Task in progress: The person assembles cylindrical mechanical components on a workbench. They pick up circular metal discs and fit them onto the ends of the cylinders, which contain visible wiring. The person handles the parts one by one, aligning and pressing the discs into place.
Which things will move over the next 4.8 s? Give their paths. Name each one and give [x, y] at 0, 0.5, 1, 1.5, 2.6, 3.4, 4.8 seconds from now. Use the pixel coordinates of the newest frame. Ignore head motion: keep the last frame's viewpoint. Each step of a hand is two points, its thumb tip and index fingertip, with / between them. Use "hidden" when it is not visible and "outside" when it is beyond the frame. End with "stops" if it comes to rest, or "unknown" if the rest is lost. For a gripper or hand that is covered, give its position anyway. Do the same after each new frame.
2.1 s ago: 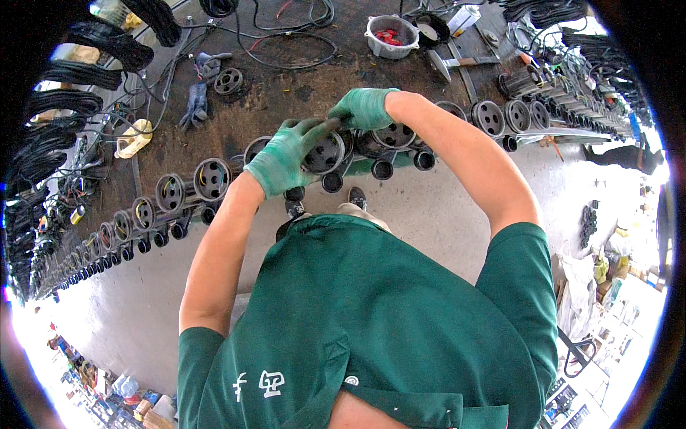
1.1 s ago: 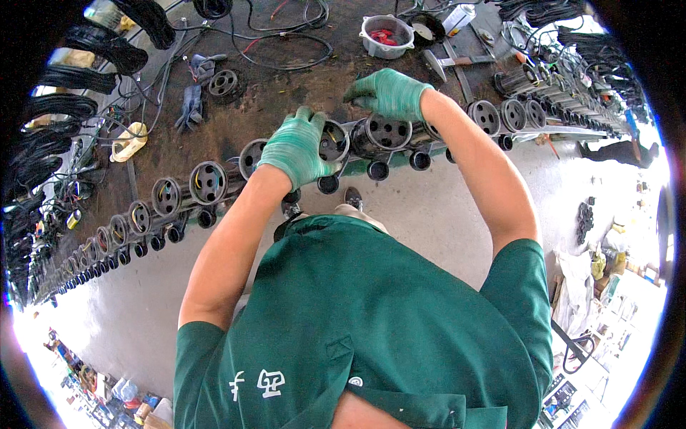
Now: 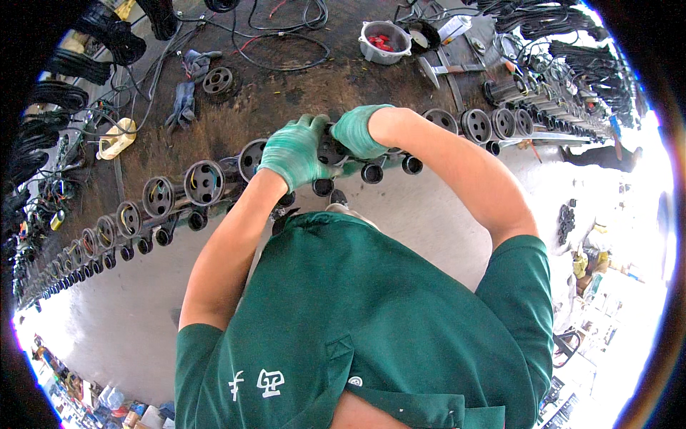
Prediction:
round metal disc with holes: [331, 147] [334, 148] [330, 150] [333, 144] [328, 145] [321, 146] [316, 150]
left hand: [338, 171]/[323, 118] [337, 171]/[331, 117] [333, 167]/[328, 124] [331, 160]/[336, 129] [330, 156]/[337, 142] [319, 126]/[327, 113] [325, 177]/[326, 126]
right hand: [362, 152]/[351, 145] [359, 150]/[353, 142] [346, 163]/[338, 148] [354, 134]/[356, 120] [331, 170]/[341, 141] [332, 170]/[342, 141] [379, 189]/[372, 163]

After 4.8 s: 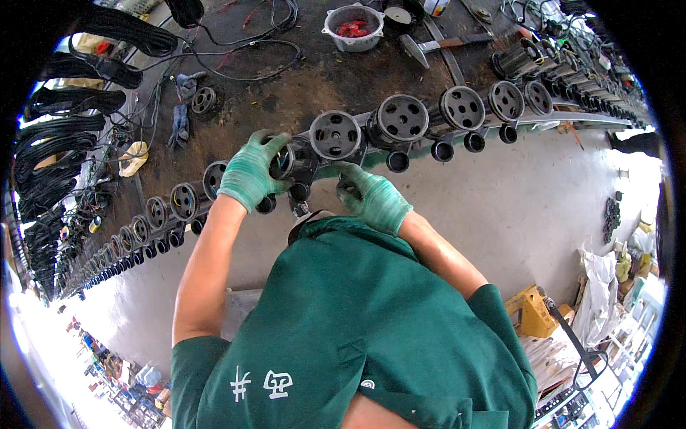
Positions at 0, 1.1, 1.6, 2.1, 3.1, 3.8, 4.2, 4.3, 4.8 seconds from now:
round metal disc with holes: [282, 160] [266, 160] stops
round metal disc with holes: [334, 135] [256, 130] [239, 171] [284, 191] [302, 148] [329, 151] [325, 154] [326, 154] [321, 162]
left hand: [288, 186]/[285, 135] [260, 153]/[246, 105] [246, 193]/[234, 154] [278, 197]/[264, 172] [311, 153]/[284, 137] [355, 160]/[305, 138] [348, 170]/[297, 138] [344, 171]/[296, 136] [322, 175]/[300, 145]
right hand: [346, 195]/[339, 167] [360, 146]/[342, 134] [345, 152]/[337, 143] [324, 154]/[321, 142] [327, 136]/[308, 131] [341, 123]/[329, 117] [339, 149]/[333, 130] [337, 150]/[332, 133] [333, 153]/[332, 145]

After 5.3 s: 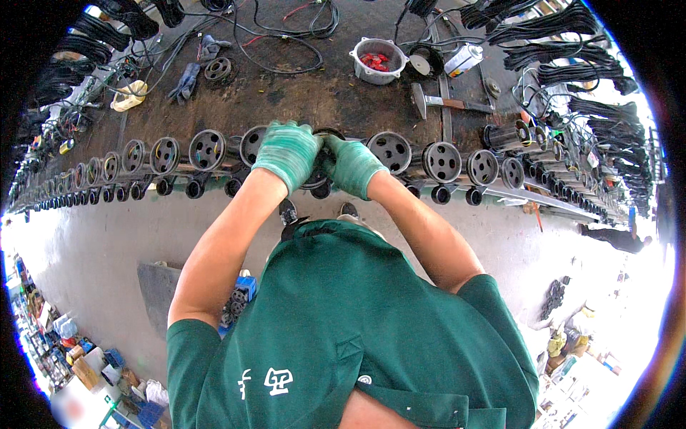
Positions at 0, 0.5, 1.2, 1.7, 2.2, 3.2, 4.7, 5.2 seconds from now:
round metal disc with holes: [316, 166] [321, 151] [317, 150] [336, 146] stops
round metal disc with holes: [389, 152] [389, 152] [389, 152] [398, 156] [371, 119] [357, 119] [376, 152] [383, 161]
left hand: [305, 154]/[308, 145] [310, 129]/[304, 122] [310, 140]/[307, 130] [387, 177]/[407, 132] [362, 128]/[348, 89] [330, 97]/[344, 98] [361, 177]/[353, 120] [359, 186]/[360, 132]
right hand: [323, 162]/[323, 149] [329, 157]/[323, 125] [322, 167]/[323, 125] [414, 184]/[414, 172] [395, 177]/[396, 167] [359, 168]/[355, 157] [361, 158]/[356, 137] [370, 167]/[376, 151]

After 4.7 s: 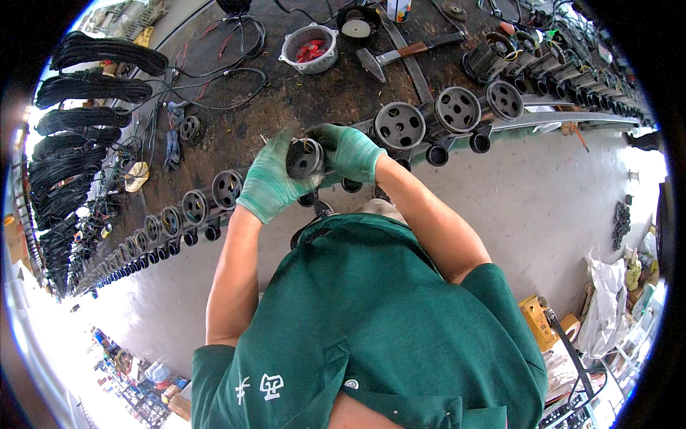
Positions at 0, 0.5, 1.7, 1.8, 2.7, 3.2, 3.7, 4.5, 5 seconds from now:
round metal disc with holes: [303, 159] [320, 162] [339, 148] [336, 148] [328, 150] [326, 142] stops
round metal disc with holes: [400, 125] [400, 125] [400, 125] [400, 125] [400, 125] [408, 128] [330, 103] [366, 111] [377, 112]
left hand: [320, 180]/[292, 128] [327, 187]/[306, 136] [309, 148]/[308, 138] [307, 148]/[305, 138] [306, 140]/[300, 125] [401, 154]/[414, 100] [324, 100]/[314, 77] [344, 96]/[368, 91] [385, 128]/[367, 90]
right hand: [319, 159]/[307, 141] [327, 166]/[333, 144] [343, 129]/[333, 122] [344, 130]/[330, 117] [345, 162]/[318, 126] [419, 197]/[418, 178] [415, 128]/[413, 110] [402, 116]/[400, 110] [391, 118]/[389, 117]

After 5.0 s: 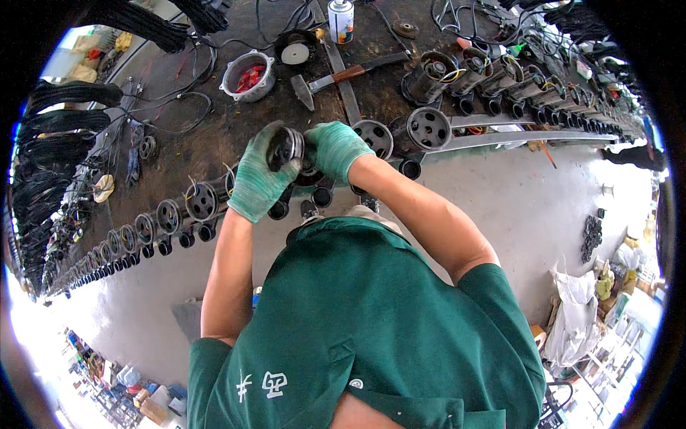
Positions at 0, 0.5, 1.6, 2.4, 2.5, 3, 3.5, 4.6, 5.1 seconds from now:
round metal disc with holes: [285, 150] [289, 154] [301, 158] [310, 159] [316, 159] [314, 158] [316, 155] [307, 162] [317, 166]
left hand: [296, 164]/[281, 126] [304, 173]/[282, 130] [314, 182]/[298, 129] [320, 179]/[303, 131] [322, 178]/[305, 132] [283, 163]/[289, 142] [293, 160]/[302, 141] [299, 165]/[296, 132] [315, 191]/[321, 137]
right hand: [308, 151]/[309, 148] [313, 149]/[308, 146] [327, 155]/[318, 147] [334, 155]/[337, 139] [328, 159]/[336, 143] [335, 158]/[336, 144] [332, 159]/[335, 149] [326, 161]/[334, 143] [326, 164]/[327, 149]

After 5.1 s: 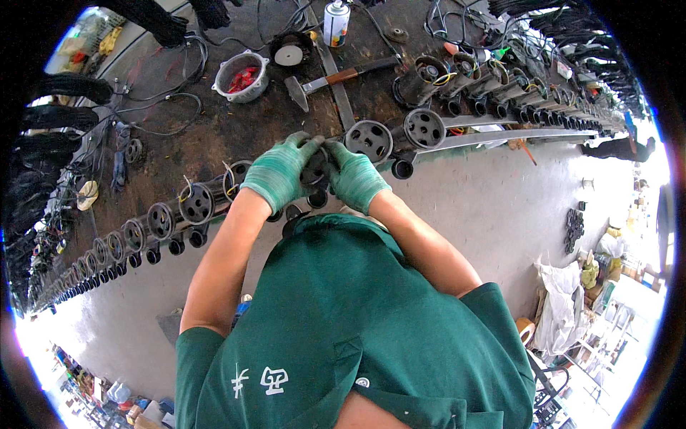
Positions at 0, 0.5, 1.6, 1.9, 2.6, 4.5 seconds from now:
round metal disc with holes: [369, 142] [369, 142] [333, 127] [330, 126] [320, 112] [362, 155]
left hand: [312, 190]/[318, 137] [329, 180]/[331, 118] [343, 142]/[316, 98] [341, 146]/[318, 98] [313, 94]/[329, 94] [356, 181]/[370, 127]
right hand: [323, 164]/[323, 149] [401, 148]/[396, 133] [357, 176]/[363, 169] [349, 168]/[356, 162] [356, 146]/[359, 136] [376, 159]/[380, 148]

